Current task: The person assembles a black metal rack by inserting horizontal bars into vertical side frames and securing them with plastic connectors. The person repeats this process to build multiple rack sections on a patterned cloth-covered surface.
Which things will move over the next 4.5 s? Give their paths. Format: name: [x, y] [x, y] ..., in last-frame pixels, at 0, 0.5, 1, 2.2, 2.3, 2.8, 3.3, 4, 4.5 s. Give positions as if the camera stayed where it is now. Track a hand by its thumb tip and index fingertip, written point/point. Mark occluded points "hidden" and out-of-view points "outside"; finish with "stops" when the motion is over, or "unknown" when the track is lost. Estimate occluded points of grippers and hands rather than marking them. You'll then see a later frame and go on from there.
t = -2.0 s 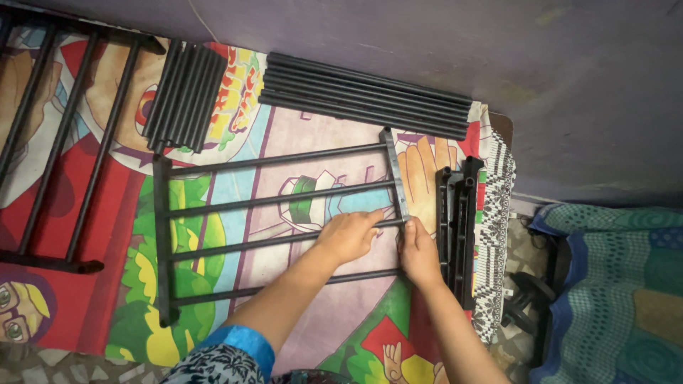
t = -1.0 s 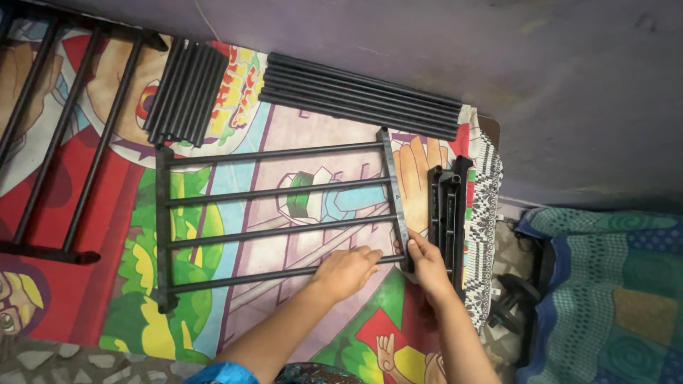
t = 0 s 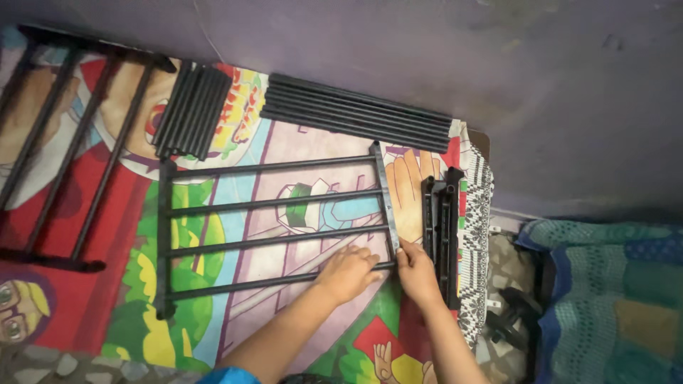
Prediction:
black four-bar rack shelf: [277, 224] [283, 223] [285, 230] [285, 234] [282, 236] [282, 228] [289, 231] [159, 223] [34, 154]
left hand: [382, 276]/[379, 259] [167, 238]/[153, 234] [174, 237]/[164, 228] [169, 226]/[173, 221] [168, 220]/[170, 203] [167, 201]/[173, 183] [180, 208]/[175, 202] outside/[24, 296] outside
right hand: [400, 248]/[399, 236] [392, 251]/[401, 230] [398, 263]/[400, 249] [402, 237]/[402, 236] [412, 219]/[408, 212] [401, 202]/[397, 186] [390, 223]/[398, 208] [311, 199]/[330, 153] [78, 199]/[112, 162]

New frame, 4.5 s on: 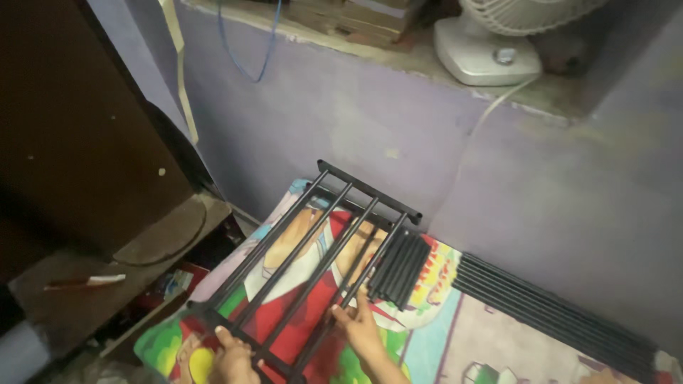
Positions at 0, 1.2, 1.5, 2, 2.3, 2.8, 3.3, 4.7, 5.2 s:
black four-bar rack shelf: [307, 267] [294, 263] [313, 257] stops
black plastic side bracket: hidden hidden hidden outside outside outside [460, 340] [430, 321] [444, 330]
long black metal rod: hidden hidden hidden hidden hidden hidden [568, 314] outside outside
left hand: [219, 328]/[240, 342] [250, 307]/[247, 311] [413, 324]/[406, 332] outside outside [510, 375]/outside [445, 365]/[447, 344] [418, 324]/[422, 323] [430, 333]/[434, 326]
right hand: [336, 311]/[355, 286] [377, 316]/[383, 295] [463, 353]/[463, 340] outside outside outside [536, 340]/[538, 320] outside/[530, 371] outside

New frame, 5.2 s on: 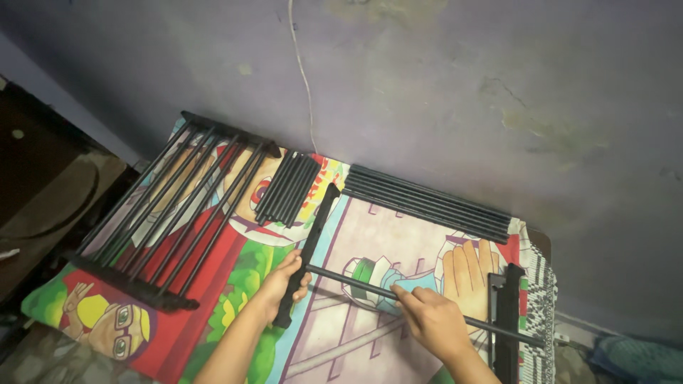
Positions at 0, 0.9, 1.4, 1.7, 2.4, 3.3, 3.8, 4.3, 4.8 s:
black plastic side bracket: [307, 254] [309, 244] [314, 242] [305, 257] [297, 266] [299, 265] stops
long black metal rod: [422, 305] [426, 315] [434, 317] [432, 319] [374, 322] [376, 330] [389, 338] [392, 342] [393, 344]
long black metal rod: hidden hidden hidden hidden [421, 217] [416, 241] [411, 256] [405, 266] [406, 272]
left hand: [298, 259]/[308, 251] [303, 258]/[309, 247] [306, 261]/[311, 250] [302, 265]/[307, 262] [294, 266]/[295, 280] stops
right hand: [399, 304]/[393, 287] [401, 312]/[396, 295] [402, 305]/[396, 296] [389, 309]/[386, 311] [397, 220]/[409, 191] [392, 242]/[396, 227] [387, 254]/[387, 246] [374, 266]/[377, 260] [375, 271]/[377, 264]

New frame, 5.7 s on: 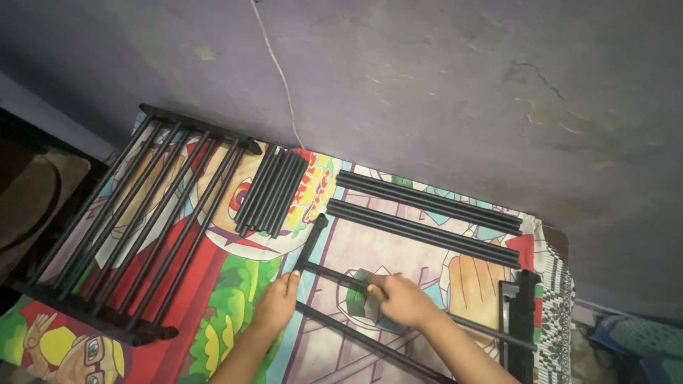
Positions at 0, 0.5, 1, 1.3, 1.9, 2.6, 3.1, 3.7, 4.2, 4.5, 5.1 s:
long black metal rod: [408, 362] [404, 358] [404, 353] [405, 353] [406, 353] [405, 346] [403, 316] stops
long black metal rod: [416, 305] [413, 308] [415, 306] [415, 306] [416, 304] [411, 301] [399, 274] stops
long black metal rod: [420, 239] [420, 239] [417, 250] [417, 254] [421, 265] [415, 262] [403, 239] stops
long black metal rod: [422, 234] [422, 234] [422, 234] [422, 234] [422, 234] [421, 236] [430, 287] [407, 374] [404, 365] [409, 361] [398, 362]
left hand: [295, 274]/[295, 282] [295, 271]/[294, 280] [294, 270]/[294, 281] [295, 270]/[295, 282] [298, 272]/[297, 281] [296, 272]/[294, 282] [294, 262]/[296, 271] [284, 296]/[290, 286] [283, 295]/[297, 298] stops
right hand: [371, 290]/[368, 288] [368, 259]/[371, 251] [386, 249]/[391, 240] [383, 252]/[386, 243] [377, 251]/[376, 246] [397, 232]/[400, 221] [399, 290]/[386, 262] [364, 371]/[358, 352] [360, 362]/[356, 343] [367, 362]/[354, 339] [353, 353]/[346, 344]

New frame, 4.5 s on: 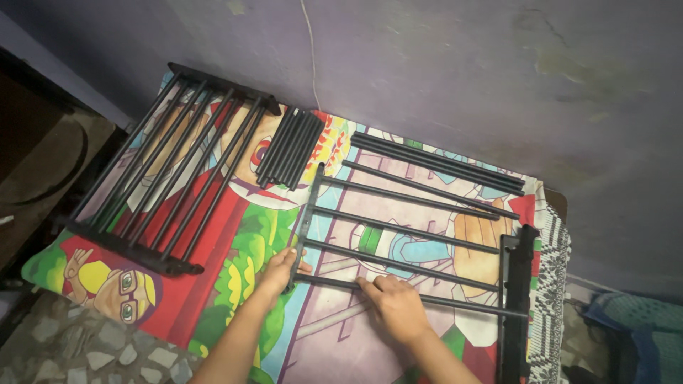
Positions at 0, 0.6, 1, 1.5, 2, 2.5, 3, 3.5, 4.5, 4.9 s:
black plastic side bracket: [305, 226] [304, 227] [300, 226] [265, 235] [268, 232] [274, 241] stops
long black metal rod: [399, 266] [400, 270] [391, 271] [349, 284] [348, 284] [368, 289] stops
long black metal rod: [403, 229] [405, 235] [396, 237] [360, 248] [358, 248] [379, 253] stops
long black metal rod: [409, 198] [410, 204] [402, 205] [371, 217] [368, 216] [387, 219] [387, 219] [387, 219] [388, 224] [386, 224]
long black metal rod: [409, 297] [399, 302] [392, 309] [337, 323] [338, 323] [351, 328] stops
black plastic side bracket: hidden hidden hidden [507, 295] [513, 291] [511, 308] [483, 279] [566, 313] [468, 315] [467, 316]
left hand: [292, 250]/[305, 254] [290, 253]/[304, 258] [298, 251]/[296, 263] [257, 256]/[259, 266] [277, 265]/[254, 237] [430, 286]/[426, 252] [437, 237]/[445, 253] [498, 345]/[474, 363] [456, 253]/[463, 249] [456, 253]/[466, 251]
right hand: [371, 300]/[360, 280] [358, 294]/[351, 288] [351, 299]/[347, 298] [490, 287]/[496, 276] [502, 296]/[524, 284] [500, 287]/[515, 281] [511, 321]/[515, 321] [580, 311]/[569, 312] [471, 282]/[475, 269] [470, 283]/[474, 271]

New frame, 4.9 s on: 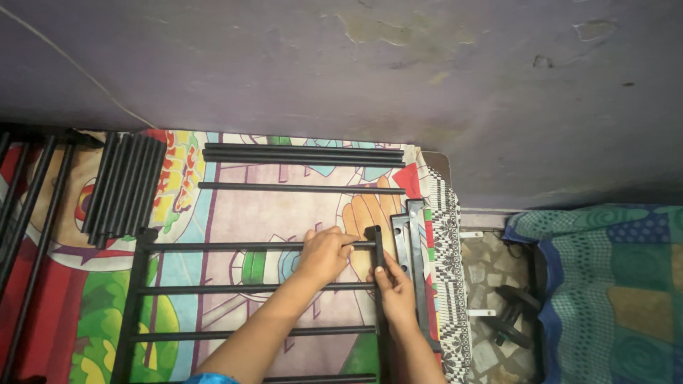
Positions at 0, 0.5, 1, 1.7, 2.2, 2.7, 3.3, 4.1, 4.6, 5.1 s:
black plastic side bracket: [381, 304] [381, 305] [379, 304] [381, 303] [383, 301] [380, 302] [381, 298] [381, 286] [380, 286] [382, 278]
left hand: [349, 248]/[360, 241] [347, 249]/[356, 244] [350, 260]/[356, 245] [346, 287]/[350, 277] [348, 287]/[355, 279] [349, 333]/[350, 326] [349, 336]/[347, 329] [348, 321]/[351, 316] [350, 314]/[350, 309] [351, 313]/[349, 309]
right hand: [377, 269]/[380, 252] [373, 273]/[382, 253] [367, 280]/[382, 254] [379, 284]/[382, 262] [381, 284]/[384, 260] [376, 336]/[388, 296] [377, 325]/[386, 289] [375, 321]/[389, 286] [373, 311]/[388, 287] [386, 308]/[388, 284]

